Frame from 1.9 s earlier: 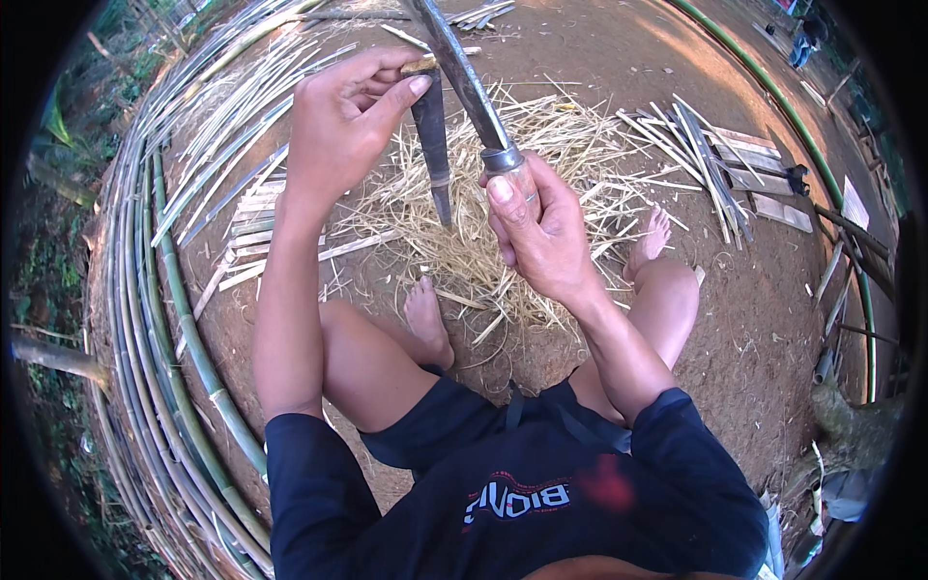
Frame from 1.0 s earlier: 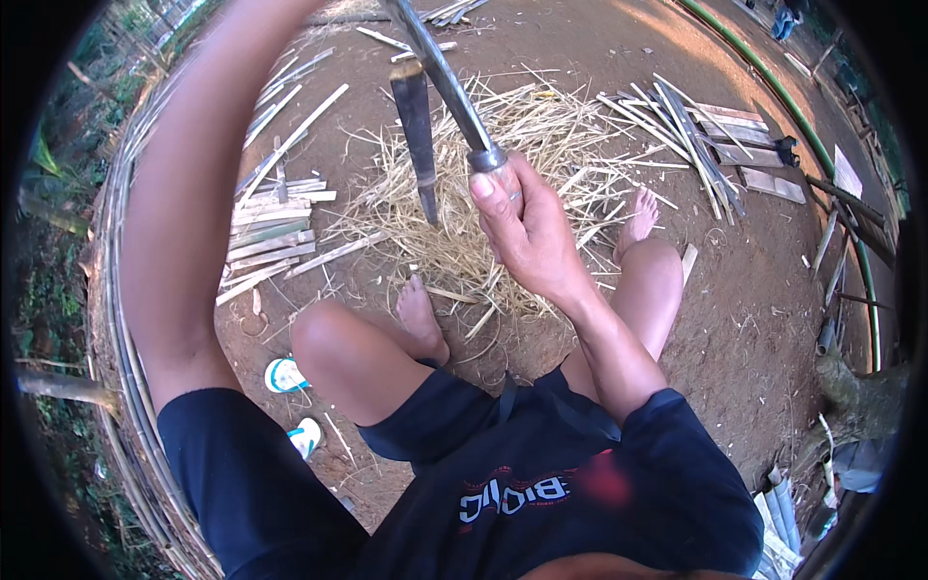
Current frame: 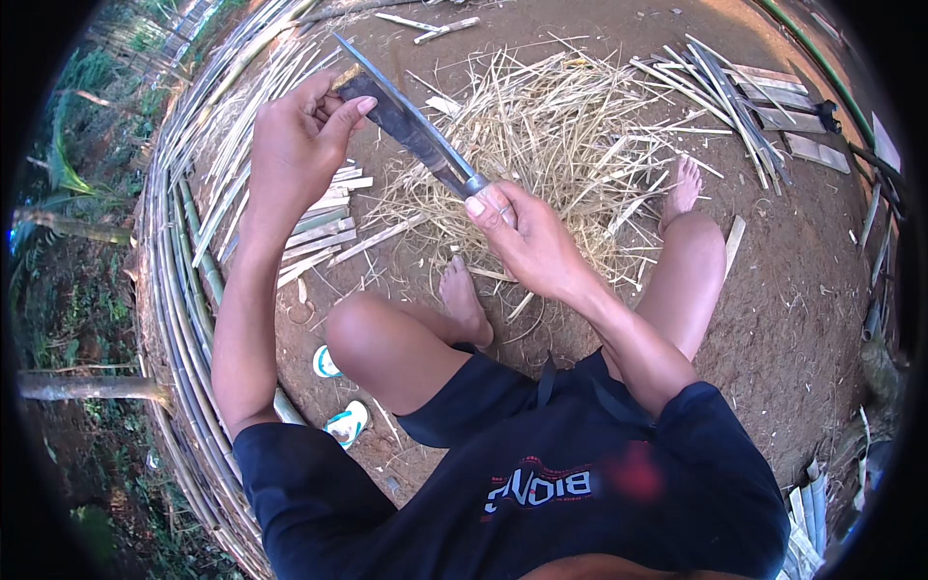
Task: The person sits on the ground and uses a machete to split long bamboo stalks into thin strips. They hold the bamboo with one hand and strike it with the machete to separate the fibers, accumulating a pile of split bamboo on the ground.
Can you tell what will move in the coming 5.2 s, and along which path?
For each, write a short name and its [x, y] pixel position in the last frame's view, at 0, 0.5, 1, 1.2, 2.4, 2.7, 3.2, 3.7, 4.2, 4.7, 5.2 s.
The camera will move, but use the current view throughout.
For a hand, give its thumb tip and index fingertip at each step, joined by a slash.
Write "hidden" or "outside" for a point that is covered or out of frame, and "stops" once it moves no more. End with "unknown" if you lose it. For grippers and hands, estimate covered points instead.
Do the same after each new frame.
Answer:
machete with red-tipped handle: [425, 130] [401, 155] [446, 191] [416, 195] [500, 200] [482, 91] [437, 62] [421, 49] [418, 50] [417, 53] [409, 76]
bamboo strip with dark outer skin: [407, 135] [373, 146] [386, 170] [367, 173] [370, 117] [387, 118] [403, 120] [417, 115] [417, 116] [424, 121] [398, 135]
left hand: [363, 106]/[350, 104] [341, 138]/[327, 133] [304, 165]/[295, 153] [288, 170]/[284, 157] [262, 55]/[263, 51] [313, 54]/[313, 55] [357, 62]/[346, 51] [384, 65]/[373, 53] [385, 66]/[380, 59] [396, 70]/[382, 55] unknown
right hand: [471, 206]/[481, 218] [451, 226]/[466, 228] [459, 234]/[475, 238] [453, 244]/[469, 245] [501, 214]/[504, 231] [498, 157]/[498, 168] [468, 140]/[478, 157] [476, 149]/[483, 163] [478, 150]/[484, 167] [478, 151]/[485, 169] [484, 161]/[498, 173]

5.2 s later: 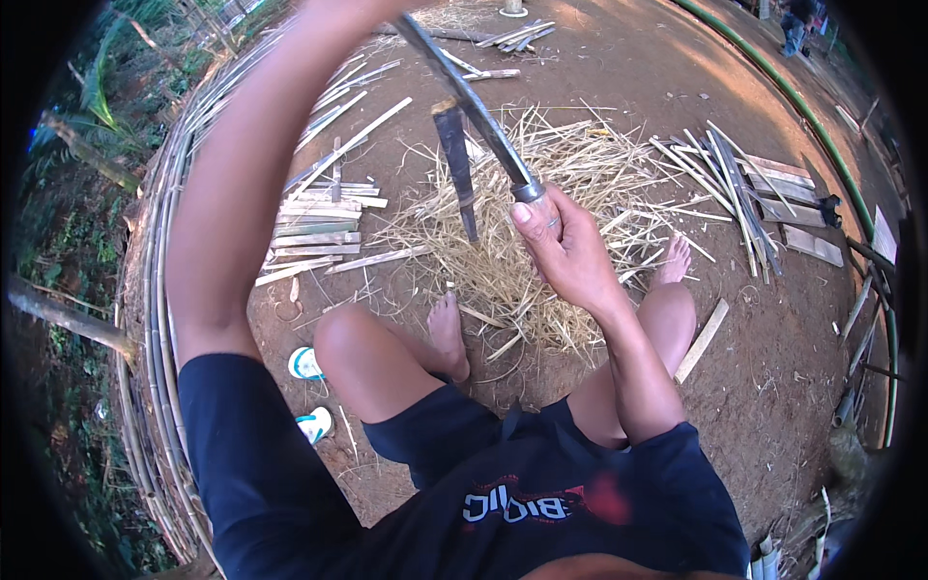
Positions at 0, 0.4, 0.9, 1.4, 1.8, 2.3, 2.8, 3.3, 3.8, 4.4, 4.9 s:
machete with red-tipped handle: [486, 125] [498, 200] [477, 188] [459, 176] [482, 211] [483, 204] [482, 192] [491, 206] [509, 232] [519, 273] [532, 285]
bamboo strip with dark outer skin: [458, 167] [458, 167] [446, 171] [438, 180] [444, 178] [443, 161] [442, 158] [451, 151] [457, 148] [448, 136] [428, 133]
right hand: [527, 210]/[533, 223] [516, 246]/[524, 247] [499, 238]/[505, 255] [486, 235]/[497, 247] [491, 245]/[503, 257] [489, 234]/[501, 244] [490, 223]/[499, 241] [495, 227]/[507, 249] [506, 246]/[517, 266] [514, 285]/[522, 295] [535, 296]/[542, 306]

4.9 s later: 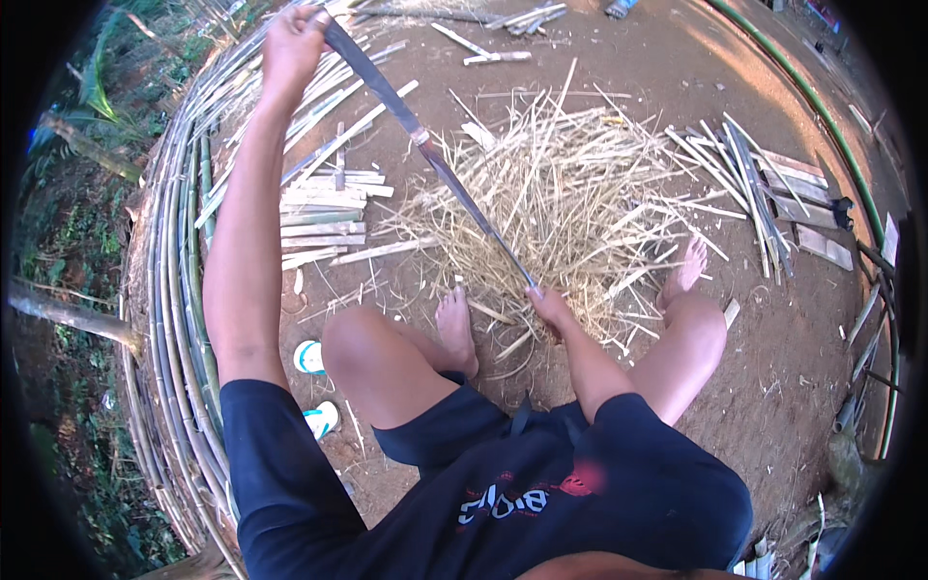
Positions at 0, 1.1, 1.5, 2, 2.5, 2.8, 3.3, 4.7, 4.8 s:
machete with red-tipped handle: [525, 275] [581, 170] [581, 219] [616, 239] [591, 210] [479, 234] [516, 245] [568, 277] [566, 277]
bamboo strip with dark outer skin: [410, 123] [531, 149] [552, 225] [507, 208] [464, 186] [457, 202] [450, 227] [455, 219] [450, 216]
left hand: [326, 17]/[321, 14] outside [509, 375]/[544, 368] [489, 207]/[505, 192] [403, 119]/[409, 106] [402, 167]/[406, 154] [373, 211]/[376, 197] [356, 194]/[358, 186] [354, 190]/[356, 184]
right hand: [528, 288]/[535, 296] [551, 215]/[558, 220] [566, 213]/[558, 216] [598, 233]/[591, 233] [567, 262]/[577, 254] [515, 306]/[520, 300] [525, 294]/[524, 295] [569, 310]/[571, 304] [568, 309]/[570, 305]

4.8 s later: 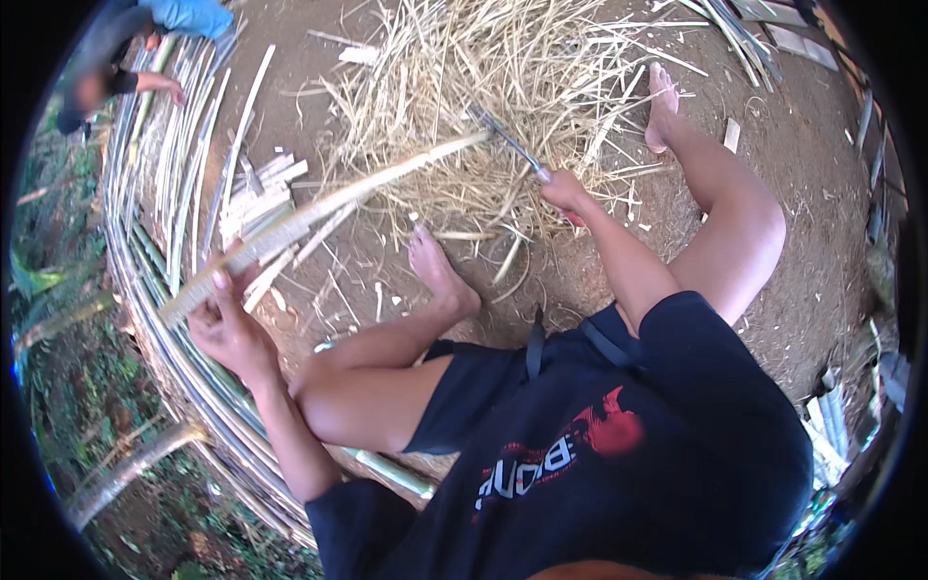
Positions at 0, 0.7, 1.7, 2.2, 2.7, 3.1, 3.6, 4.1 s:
machete with red-tipped handle: [525, 154] [530, 167] [498, 205] [498, 192] [481, 205] [471, 207] [494, 192] [389, 223]
bamboo strip with dark outer skin: [331, 203] [443, 325] [431, 296] [428, 300] [395, 297] [356, 268] [304, 230] [305, 248]
left hand: [212, 272]/[216, 253] [420, 411]/[445, 407] [374, 396]/[404, 381] [390, 413]/[401, 380] [349, 399]/[356, 365] [302, 347]/[299, 323] [200, 286]/[199, 261] [206, 313]/[194, 295]
right hand: [544, 189]/[544, 181] [550, 209]/[554, 208] [536, 254]/[539, 255] [536, 232]/[537, 233] [535, 248]/[534, 247] [522, 255]/[526, 248] [512, 240]/[522, 239] [450, 283]/[467, 273]

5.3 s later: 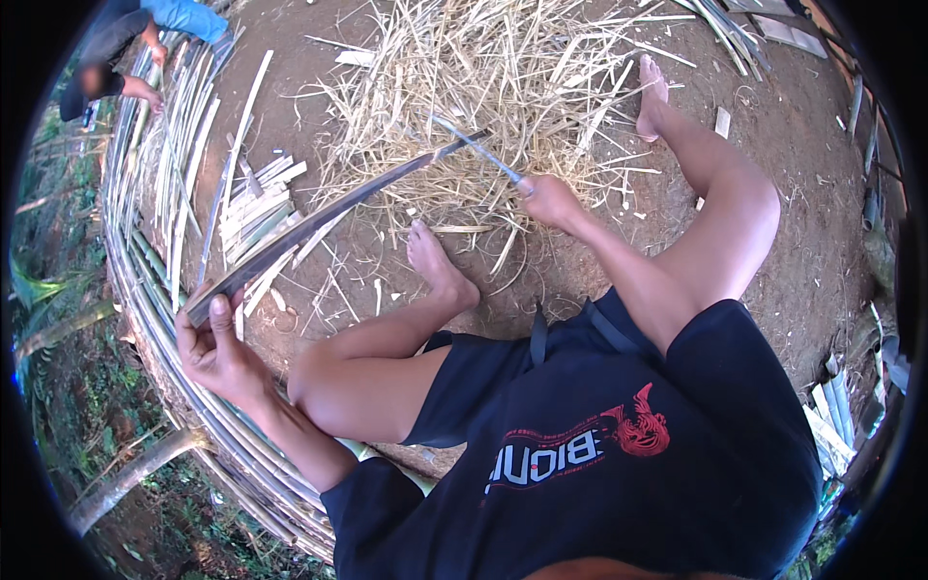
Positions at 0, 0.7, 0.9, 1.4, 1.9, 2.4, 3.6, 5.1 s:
machete with red-tipped handle: [493, 161] [435, 194] [370, 264] [450, 175] [477, 154] [503, 170] [436, 183] [424, 182]
bamboo strip with dark outer skin: [338, 207] [337, 220] [352, 225] [363, 212] [370, 200] [354, 202] [356, 208] [348, 216]
left hand: [214, 296]/[203, 284] [148, 348]/[184, 325] [151, 367]/[205, 355] [151, 362]/[216, 351] [147, 340]/[209, 330] [133, 336]/[188, 345] [135, 360]/[193, 370] [138, 310]/[182, 340]
right hand: [529, 202]/[527, 202] [479, 242]/[488, 239] [450, 278]/[445, 267] [485, 214]/[489, 213] [505, 205]/[503, 203] [506, 208]/[511, 210] [485, 218]/[486, 218] [470, 234]/[474, 234]

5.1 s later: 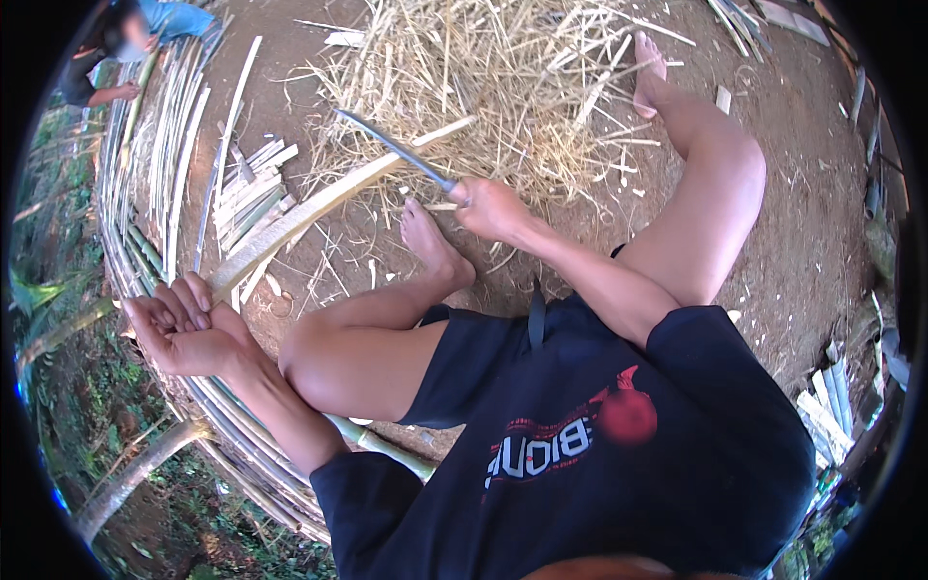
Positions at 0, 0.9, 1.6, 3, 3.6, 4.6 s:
machete with red-tipped handle: [413, 159] [468, 148] [500, 158] [455, 158] [448, 168] [448, 154]
bamboo strip with dark outer skin: [331, 196] [335, 182] [302, 234] [302, 201] [301, 200] [314, 198]
left hand: [122, 306]/[166, 333] [113, 317]/[155, 323] [131, 377]/[160, 367] [123, 320]/[152, 305] [123, 318]/[152, 304] [114, 319]/[162, 318]
right hand: [462, 212]/[466, 212] [485, 192]/[486, 193] [503, 194]/[508, 192] [475, 193]/[477, 194] [479, 203]/[478, 201] [478, 200]/[482, 204]

